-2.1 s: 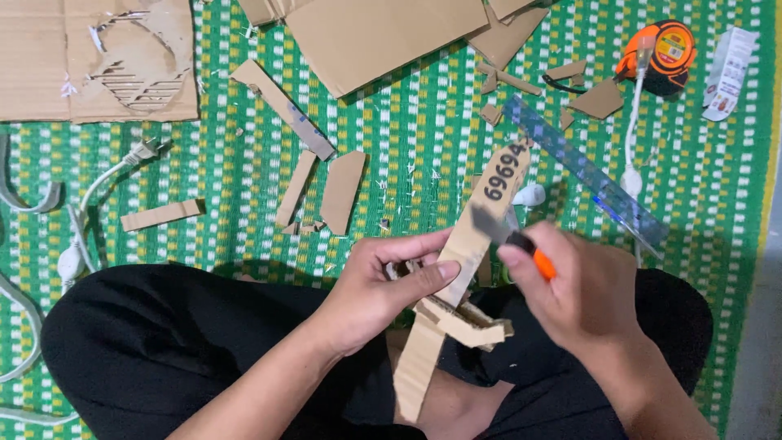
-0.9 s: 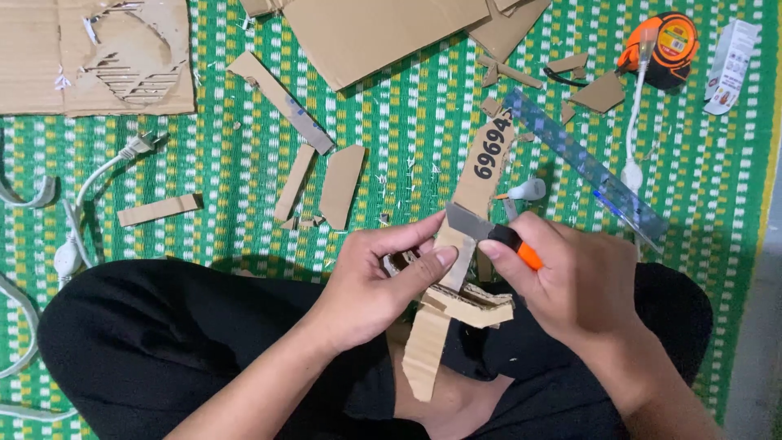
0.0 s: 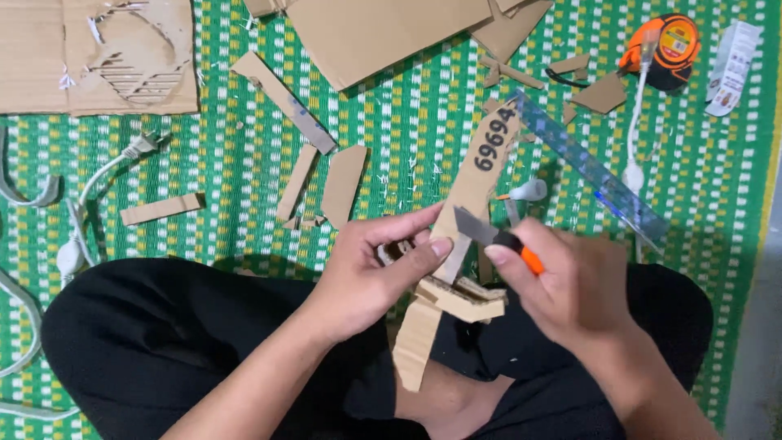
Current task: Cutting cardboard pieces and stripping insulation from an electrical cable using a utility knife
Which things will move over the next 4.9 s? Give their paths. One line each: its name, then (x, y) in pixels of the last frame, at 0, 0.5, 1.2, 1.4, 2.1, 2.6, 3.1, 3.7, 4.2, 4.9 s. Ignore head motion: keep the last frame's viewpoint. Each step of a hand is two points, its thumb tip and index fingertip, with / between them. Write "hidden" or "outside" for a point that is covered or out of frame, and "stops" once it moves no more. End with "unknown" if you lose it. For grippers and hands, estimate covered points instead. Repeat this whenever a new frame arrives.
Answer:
cardboard sword: (451, 251) (450, 250) (463, 253) (439, 236) (453, 257) (453, 257) (453, 257) (378, 193) (527, 270) (554, 329)
orange and black utility knife: (529, 258) (542, 266) (551, 254) (541, 276) (626, 236) (687, 257) (691, 254) (674, 244) (633, 259) (615, 305)
left hand: (442, 252)/(451, 215) (441, 254)/(452, 210) (438, 245)/(439, 207) (414, 216)/(406, 192) (390, 242)/(353, 200) (555, 413)/(528, 337) (476, 316)/(468, 302) (379, 186)/(341, 178) (461, 255)/(481, 258) (527, 332)/(518, 318)
right hand: (496, 247)/(521, 249) (511, 263)/(524, 261) (526, 243)/(531, 268) (501, 267)/(523, 275) (595, 219)/(628, 228) (676, 243)/(652, 254) (680, 243)/(656, 254) (658, 234)/(637, 246) (574, 254)/(591, 252) (556, 287)/(578, 300)

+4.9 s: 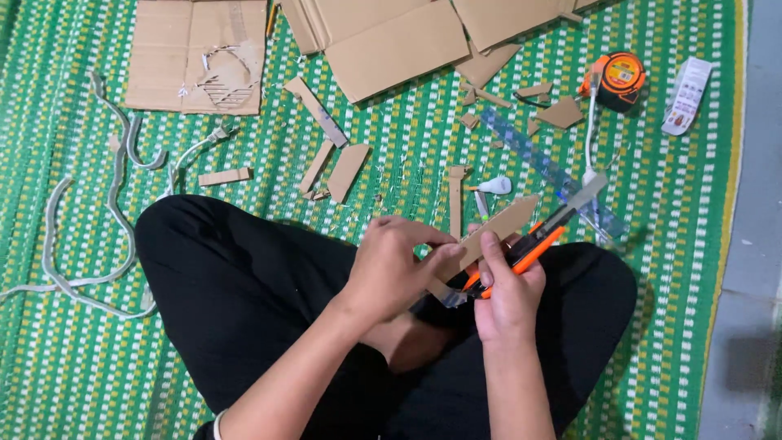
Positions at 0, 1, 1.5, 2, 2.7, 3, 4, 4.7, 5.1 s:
cardboard sword: (470, 249) (390, 175) (393, 170) (440, 186) (477, 200) stops
orange and black utility knife: (533, 244) (607, 213) (626, 208) (545, 205) (518, 197) stops
left hand: (452, 251)/(451, 245) (348, 173)/(331, 156) (385, 214)/(372, 212) (414, 226)/(414, 213) (447, 234)/(447, 239) (453, 231)/(451, 239) (457, 232)/(459, 239) (457, 234)/(457, 241) (454, 238)/(454, 244)
right hand: (484, 227)/(505, 240) (589, 206)/(577, 213) (630, 197)/(601, 183) (498, 205)/(512, 188) (465, 198)/(485, 208) (467, 198)/(487, 208) (470, 198)/(489, 208) (464, 208)/(488, 208) (464, 210)/(486, 210)

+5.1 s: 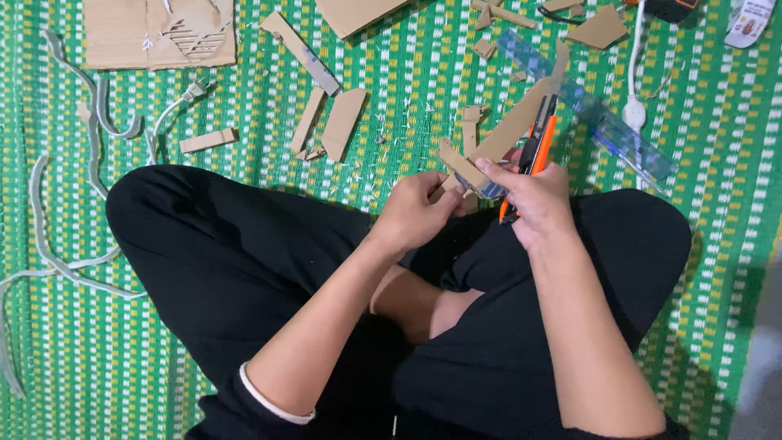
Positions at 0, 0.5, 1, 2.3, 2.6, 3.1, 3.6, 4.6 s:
cardboard sword: (489, 152) (491, 150) (394, 121) (360, 109) (400, 98) (401, 92) stops
orange and black utility knife: (538, 144) (541, 144) (563, 139) (464, 160) (467, 159) (447, 176) stops
left hand: (462, 195)/(463, 201) (449, 187)/(451, 209) (413, 165)/(409, 167) (407, 152)/(415, 170) (411, 148)/(410, 145) (416, 140)/(418, 143) (414, 138)/(416, 140) (423, 145)/(420, 138)
right hand: (471, 161)/(498, 158) (471, 162)/(501, 158) (517, 132)/(525, 131) (424, 171)/(443, 158) (452, 163)/(457, 169) (436, 182)/(440, 183) (435, 182)/(446, 172) (432, 175)/(436, 151)

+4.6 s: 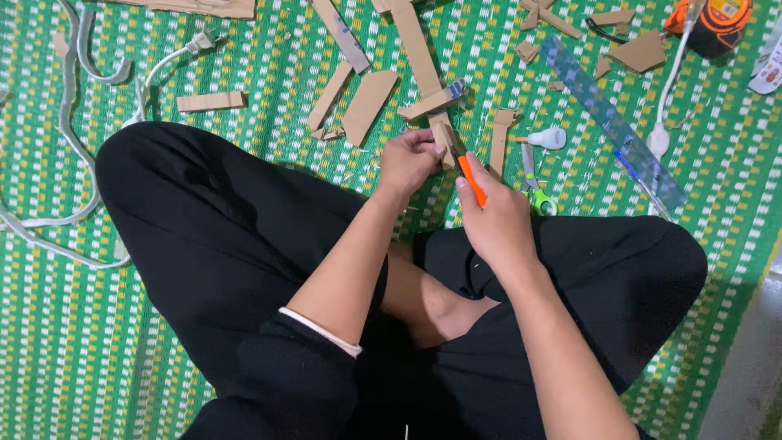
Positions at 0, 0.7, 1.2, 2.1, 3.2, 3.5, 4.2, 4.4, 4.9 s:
cardboard sword: (429, 86) (430, 86) (430, 82) (425, 78) (423, 83) (421, 88) (433, 92) (436, 91) (449, 95)
orange and black utility knife: (470, 180) (472, 182) (476, 192) (495, 219) (482, 214) stops
left hand: (439, 145)/(435, 137) (438, 150)/(436, 137) (435, 149)/(435, 134) (444, 137)/(435, 133) (451, 138)/(441, 140) (455, 143)/(443, 146) (473, 154)/(455, 146) (473, 154)/(457, 151) (475, 161)/(459, 159)
right hand: (461, 179)/(465, 155) (463, 183)/(468, 160) (466, 188)/(470, 169) (490, 213)/(490, 203) (481, 209)/(484, 208) (488, 208)/(490, 204) (496, 191)/(485, 193) (494, 193)/(486, 195) (504, 193)/(490, 196)

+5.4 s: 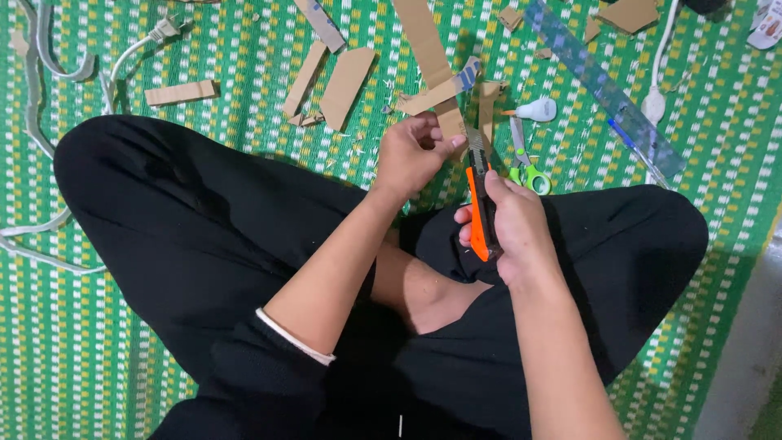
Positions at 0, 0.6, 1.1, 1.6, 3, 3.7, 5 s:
cardboard sword: (434, 70) (426, 68) (412, 65) (410, 65) (433, 71) (436, 71) (420, 65)
orange and black utility knife: (480, 196) (476, 197) (477, 200) (482, 200) (462, 199) stops
left hand: (461, 140)/(444, 139) (463, 135)/(443, 130) (457, 127)/(436, 124) (457, 128)/(437, 121) (465, 143)/(440, 137) stops
right hand: (495, 172)/(479, 184) (489, 175)/(482, 181) (493, 180)/(485, 184) (496, 180)/(489, 179) (454, 192)/(478, 174) (459, 202)/(472, 183) (459, 199)/(468, 182)

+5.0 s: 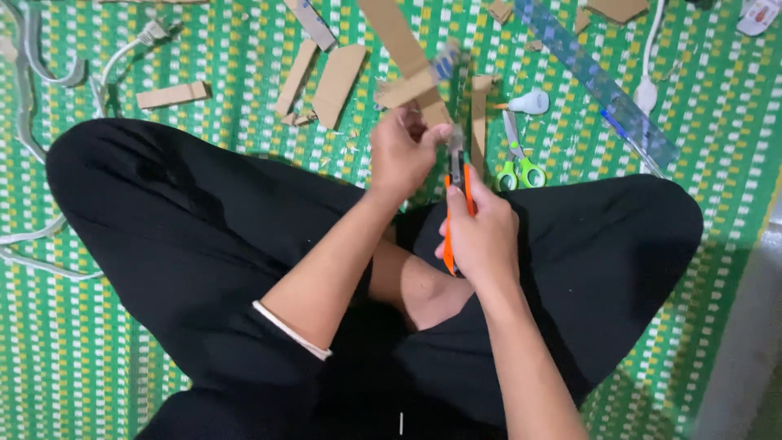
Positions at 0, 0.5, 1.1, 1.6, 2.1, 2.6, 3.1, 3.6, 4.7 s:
cardboard sword: (409, 59) (411, 65) (401, 59) (401, 63) (400, 63) (401, 58) (392, 59) (390, 57) (386, 57)
orange and black utility knife: (456, 198) (451, 197) (452, 201) (448, 198) (447, 195) (448, 201) (448, 205) (442, 200) (439, 203)
left hand: (452, 129)/(428, 130) (451, 129)/(424, 123) (444, 128)/(423, 128) (444, 131)/(421, 128) (442, 134)/(418, 122) (446, 131)/(422, 129) (433, 129)/(408, 113) stops
right hand: (453, 195)/(462, 176) (448, 195)/(457, 180) (448, 203)/(457, 183) (442, 199)/(454, 178) (440, 195)/(454, 174) (444, 203)/(454, 179) (441, 205)/(452, 180) (435, 201)/(449, 176) (430, 205)/(442, 177)

